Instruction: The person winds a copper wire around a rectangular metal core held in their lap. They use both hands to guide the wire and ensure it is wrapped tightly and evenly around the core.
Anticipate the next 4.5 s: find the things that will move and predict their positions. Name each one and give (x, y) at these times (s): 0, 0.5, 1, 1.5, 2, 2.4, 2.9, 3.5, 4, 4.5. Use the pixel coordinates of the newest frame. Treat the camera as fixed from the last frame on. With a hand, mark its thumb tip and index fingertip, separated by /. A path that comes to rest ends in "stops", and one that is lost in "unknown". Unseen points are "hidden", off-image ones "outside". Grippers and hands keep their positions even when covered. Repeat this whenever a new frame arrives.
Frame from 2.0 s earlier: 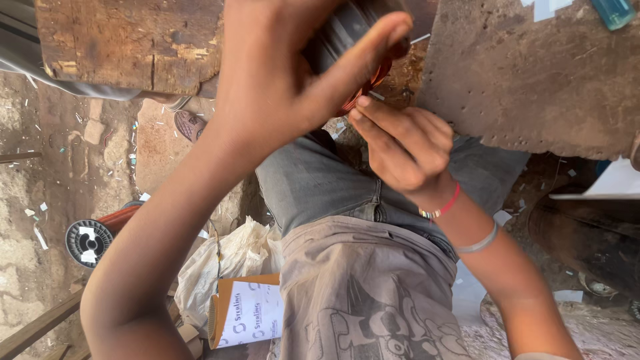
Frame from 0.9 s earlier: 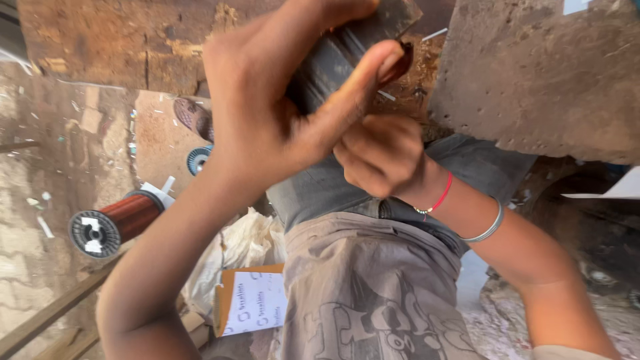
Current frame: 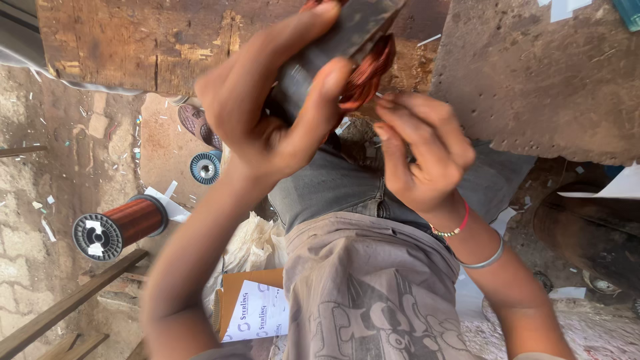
metal stator core with copper windings: (335, 55) (332, 74) (343, 66) (336, 71) (337, 52) (394, 55) (434, 38) (388, 36) (392, 29) (387, 4)
left hand: (332, 71)/(314, 24) (314, 145)/(278, 81) (261, 70)/(258, 21) (349, 59)/(342, 3) (287, 36)/outside (408, 47)/outside (481, 64)/outside (409, 51)/outside (415, 44)/(388, 2) (430, 15)/outside
right hand: (384, 117)/(385, 102) (352, 107)/(358, 103) (393, 96)/(397, 89) (371, 89)/(393, 43) (393, 117)/(387, 90) outside/(399, 5) (414, 148)/(429, 129) (384, 115)/(377, 109) (385, 114)/(372, 108) (379, 106)/(374, 97)

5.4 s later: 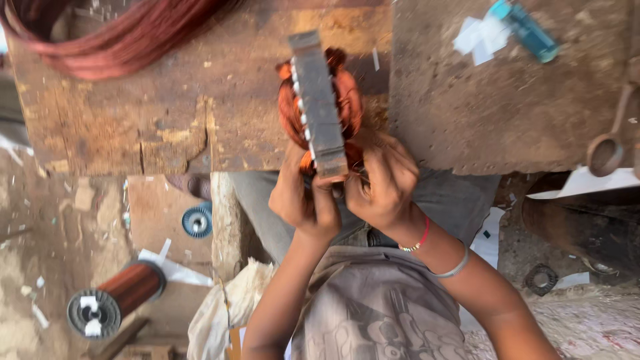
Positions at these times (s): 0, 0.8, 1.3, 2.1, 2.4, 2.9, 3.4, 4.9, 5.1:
metal stator core with copper windings: (319, 105) (356, 106) (361, 95) (310, 127) (291, 150) (329, 102) (324, 93) (334, 77) (334, 78)
red-handled screwdriver: hidden hidden hidden (372, 187) (362, 181) (375, 191) hidden (387, 154) (397, 160)
left hand: (323, 165)/(306, 140) (381, 43)/(324, 63) (406, 75)/(339, 64) (364, 137)/(296, 108) (335, 155)/(291, 102) (370, 90)/(330, 68) (361, 81)/(323, 64) (384, 31)/(339, 26) (385, 28)/(340, 26)
right hand: (350, 161)/(351, 138) (526, 116)/(521, 97) (510, 205)/(502, 184) (368, 185)/(356, 166) (367, 187)/(354, 165) (365, 184)/(355, 165) (328, 163)/(324, 144) (432, 196)/(448, 212) (446, 195)/(456, 214)

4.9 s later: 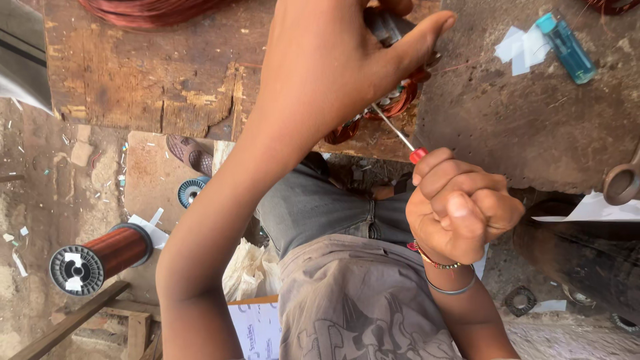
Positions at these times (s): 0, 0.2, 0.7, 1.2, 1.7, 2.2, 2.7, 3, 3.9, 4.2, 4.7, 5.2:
metal stator core with copper windings: (385, 65) (384, 66) (396, 66) (381, 74) (364, 129) (367, 135) (367, 135) (367, 135) (367, 135) (367, 135) (359, 115) (355, 111)
red-handled screwdriver: (415, 154) (422, 162) (377, 120) (394, 129) outside outside outside outside hidden hidden hidden hidden
elongated copper wire coil: hidden hidden hidden hidden hidden hidden outside (474, 219) (436, 230) (466, 236) (478, 169) (497, 155)
left hand: (445, 25)/(398, 13) (447, 21)/(397, 13) (448, 24)/(402, 33) (450, 4)/outside (353, 137)/(319, 111) (316, 195)/(242, 150) (370, 255)/(374, 235) (455, 232)/(476, 237) (376, 232)/(386, 257) (382, 229)/(387, 209) (337, 186)/(316, 137) (338, 121)/(352, 97)
right hand: (458, 202)/(470, 220) (471, 203)/(476, 224) (390, 128)/(386, 162) (402, 168)/(421, 193) outside (614, 20)/(612, 20) outside/(633, 205) (579, 235)/(538, 198) (432, 263)/(474, 213) (427, 241)/(458, 205) (409, 163)/(422, 111) (387, 148)/(404, 95)

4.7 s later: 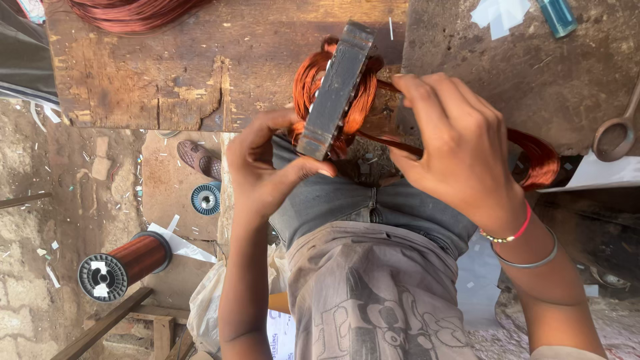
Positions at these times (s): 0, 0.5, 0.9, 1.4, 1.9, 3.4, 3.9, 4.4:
elongated copper wire coil: (470, 140) (489, 121) (481, 112) (423, 97) (420, 90) (408, 87) (411, 86) (414, 94)
left hand: (325, 169)/(301, 121) (321, 103)/(331, 78) (319, 77)/(325, 78) (301, 71)/(302, 56) (276, 124)/(283, 104) (290, 116)/(290, 102) (286, 119)/(293, 104) (260, 184)/(269, 173)
right hand: (396, 139)/(400, 82) (374, 127)/(382, 69) (369, 120)/(379, 67) (382, 125)/(379, 114) (393, 118)/(382, 100) (377, 114)/(374, 102) (380, 141)/(378, 124) (531, 95)/(502, 72)

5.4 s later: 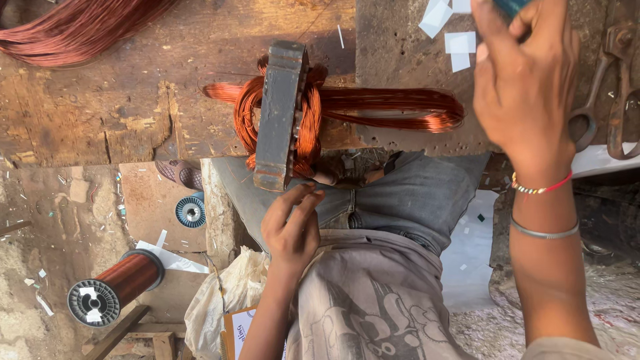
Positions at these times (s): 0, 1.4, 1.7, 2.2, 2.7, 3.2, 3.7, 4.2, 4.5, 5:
elongated copper wire coil: (365, 106) (365, 106) (365, 106) (364, 101) (361, 100) (359, 100) (359, 99) (354, 102) (340, 107) (359, 131)
small white insulation paper piece: hidden (374, 211) (359, 213) (311, 116) hidden hidden hidden hidden hidden hidden
left hand: (309, 205)/(317, 195) (363, 218)/(364, 202) (345, 223)/(346, 209) (237, 128)/(239, 124) (250, 130)/(255, 111) (239, 128)/(244, 115) (266, 112)/(250, 118) (268, 102)/(265, 98) (234, 148)/(231, 132) (265, 88)/(278, 114)
right hand: (500, 66)/(483, 26) (387, 207)/(386, 206) (359, 216)/(363, 202) (353, 126)/(337, 117) (337, 121)/(330, 116) (343, 116)/(321, 103) (339, 111)/(325, 102) (335, 140)/(327, 129) (356, 135)/(353, 116) (364, 118)/(369, 100)

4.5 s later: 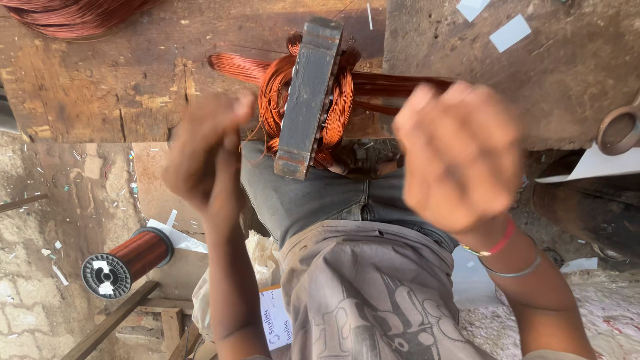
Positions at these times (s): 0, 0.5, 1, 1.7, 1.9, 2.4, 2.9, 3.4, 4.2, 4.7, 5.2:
metal stator core with copper windings: (308, 98) (315, 84) (322, 74) (318, 73) (310, 78) (304, 92) (307, 93) (305, 89) (297, 95) stops
elongated copper wire coil: (375, 88) (391, 116) (386, 142) (378, 152) (375, 149) (333, 180) (344, 179) (338, 163) (354, 170) (336, 159) (345, 183)
left hand: (256, 128)/(254, 110) (297, 61)/(306, 92) (266, 38)/(288, 21) (270, 76)/(280, 59) (253, 81)/(263, 71) (280, 64)/(295, 62) (270, 75)/(298, 60) (262, 85)/(271, 74) (267, 95)/(288, 61) (258, 104)/(276, 85) (273, 89)/(294, 67)
right hand: (390, 119)/(390, 97) (397, 102)/(405, 82) (382, 108)/(394, 105) (360, 115)/(369, 116) (366, 105)/(362, 93) (337, 131)/(332, 120) (341, 126)/(335, 109) (343, 121)/(340, 113) (342, 122)/(345, 109) (337, 126)/(333, 113) (330, 126)/(328, 117)

